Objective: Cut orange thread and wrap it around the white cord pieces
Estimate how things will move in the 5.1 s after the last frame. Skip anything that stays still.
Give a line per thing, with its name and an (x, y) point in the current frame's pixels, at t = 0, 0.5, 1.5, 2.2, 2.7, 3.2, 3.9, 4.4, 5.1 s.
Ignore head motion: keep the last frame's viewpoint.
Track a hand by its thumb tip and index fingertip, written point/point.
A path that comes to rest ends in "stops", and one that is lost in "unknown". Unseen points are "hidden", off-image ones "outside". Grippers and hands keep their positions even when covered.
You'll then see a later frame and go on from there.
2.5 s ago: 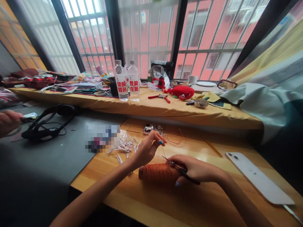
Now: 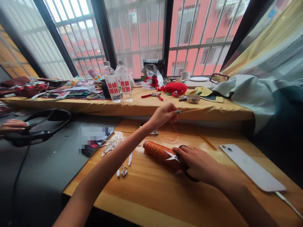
orange thread spool: (160, 152) (161, 154) (161, 154) (161, 154) (163, 154) (164, 154) (168, 158) (172, 157) (161, 161)
black-handled scissors: (179, 160) (180, 161) (179, 161) (179, 160) (179, 161) (180, 162) (186, 155) (187, 153) (179, 156)
cut piece of orange thread: (174, 126) (168, 131) (170, 134) (174, 137) (174, 138) hidden hidden hidden hidden
left hand: (180, 111)/(177, 113) (164, 127)/(166, 123) (164, 126)/(166, 125) (166, 134)/(170, 134) (171, 130)/(176, 127) (178, 141)/(180, 131) (163, 166)/(167, 148) (162, 161)/(167, 148) (170, 152)/(168, 155)
right hand: (179, 171)/(174, 153) (179, 174)/(175, 155) (179, 173)/(175, 155) (179, 173)/(175, 155) (179, 173)/(175, 155) (180, 173)/(174, 155) (177, 161)/(173, 147) (177, 155)/(173, 144) (173, 166)/(169, 146)

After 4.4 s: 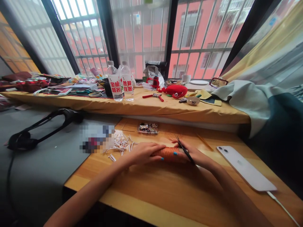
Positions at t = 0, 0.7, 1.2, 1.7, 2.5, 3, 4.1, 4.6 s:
orange thread spool: (170, 155) (160, 158) (161, 163) (148, 170) (156, 162) (155, 162) (151, 155) (150, 158)
black-handled scissors: (185, 151) (177, 154) (180, 154) (179, 154) (175, 156) (177, 147) (175, 154) (175, 153)
left hand: (161, 158)/(166, 147) (169, 150)/(167, 153) (165, 144)/(165, 147) (152, 132)/(153, 135) (163, 156)/(162, 161) (167, 147)/(168, 153) (159, 136)/(158, 143) (159, 118)/(160, 125)
right hand: (176, 153)/(172, 143) (172, 164)/(168, 144) (174, 159)/(169, 147) (170, 159)/(168, 145) (172, 170)/(166, 147) (174, 149)/(172, 140) (172, 161)/(168, 145) (168, 159)/(164, 149)

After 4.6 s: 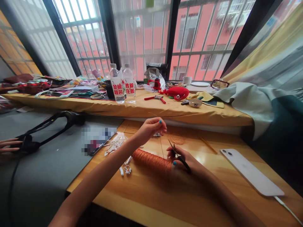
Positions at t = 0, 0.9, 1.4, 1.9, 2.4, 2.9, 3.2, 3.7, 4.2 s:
orange thread spool: (154, 162) (158, 157) (164, 155) (164, 155) (164, 155) (164, 155) (168, 158) (170, 154) (163, 152)
black-handled scissors: (179, 157) (177, 170) (178, 173) (176, 177) (168, 186) (172, 181) (201, 152) (181, 155) (182, 149)
left hand: (164, 122)/(164, 129) (175, 112)/(177, 121) (197, 122)/(194, 130) (201, 115)/(200, 123) (178, 122)/(178, 126) (166, 126)/(162, 124) (156, 153)/(161, 144) (165, 166)/(171, 149) (168, 162)/(168, 162)
right hand: (172, 163)/(168, 153) (182, 168)/(172, 160) (179, 173)/(178, 167) (172, 180)/(173, 170) (175, 180)/(169, 182) (170, 182)/(173, 175) (189, 147)/(197, 140) (178, 161)/(175, 144) (177, 157)/(177, 141)

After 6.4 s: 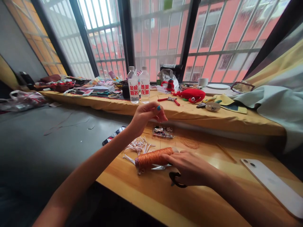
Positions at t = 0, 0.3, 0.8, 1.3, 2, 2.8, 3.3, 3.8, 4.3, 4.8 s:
orange thread spool: (155, 158) (159, 158) (159, 158) (159, 158) (163, 156) (178, 166) (178, 167) (169, 166) (170, 170) (171, 168)
black-handled scissors: (170, 173) (169, 173) (171, 179) (178, 178) (194, 162) (198, 161) (197, 165) (179, 163) (172, 164) (165, 160)
left hand: (162, 108)/(161, 113) (163, 109)/(163, 115) (187, 111)/(186, 115) (190, 126)/(190, 127) (152, 170)/(158, 154) (167, 181)/(177, 177) (169, 160)/(173, 165) (175, 143)/(174, 151) (162, 125)/(163, 129) (170, 122)/(170, 126)
right hand: (176, 174)/(162, 161) (176, 176)/(161, 163) (181, 185)/(165, 163) (183, 186)/(171, 167) (190, 162)/(185, 149) (191, 163)/(189, 150) (190, 169)/(188, 150) (184, 170)/(172, 158) (177, 177)/(165, 160) (169, 168)/(162, 155)

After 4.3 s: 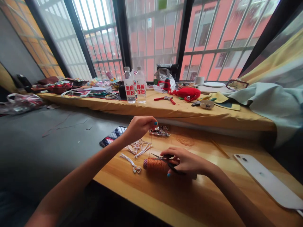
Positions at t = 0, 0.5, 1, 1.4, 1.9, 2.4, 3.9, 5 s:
orange thread spool: (163, 166) (164, 164) (170, 168) (170, 168) (170, 168) (170, 168) (176, 153) (171, 154)
black-handled scissors: (166, 160) (160, 157) (159, 153) (156, 158) (154, 160) (172, 198) (189, 176) (196, 175)
left hand: (154, 123)/(156, 127) (162, 119)/(162, 124) (161, 121)/(162, 125) (153, 120)/(155, 123) (147, 117)/(150, 121) (192, 129)/(195, 131) (179, 175)/(176, 154) (166, 170)/(169, 146)
right hand: (170, 172)/(159, 157) (163, 165)/(156, 152) (164, 154)/(155, 149) (163, 163)/(158, 157) (160, 158)/(154, 155) (183, 200)/(167, 186) (182, 176)/(184, 167) (186, 179)/(190, 170)

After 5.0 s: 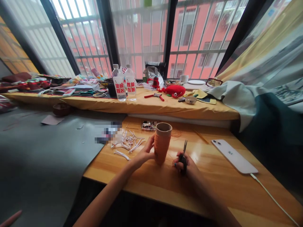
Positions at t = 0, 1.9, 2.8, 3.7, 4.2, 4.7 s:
orange thread spool: (162, 144) (167, 155) (170, 158) (172, 156) (181, 157) (181, 157)
black-handled scissors: (183, 159) (179, 164) (218, 182) (187, 171) (188, 183) (190, 196)
left hand: (158, 158)/(160, 137) (160, 138)/(169, 142) (176, 170)/(182, 159) (163, 168)/(166, 174) (150, 165)/(154, 167) (126, 160)/(131, 159)
right hand: (175, 163)/(179, 156) (168, 169)/(173, 162) (196, 173)/(199, 171) (173, 171)/(175, 156) unknown

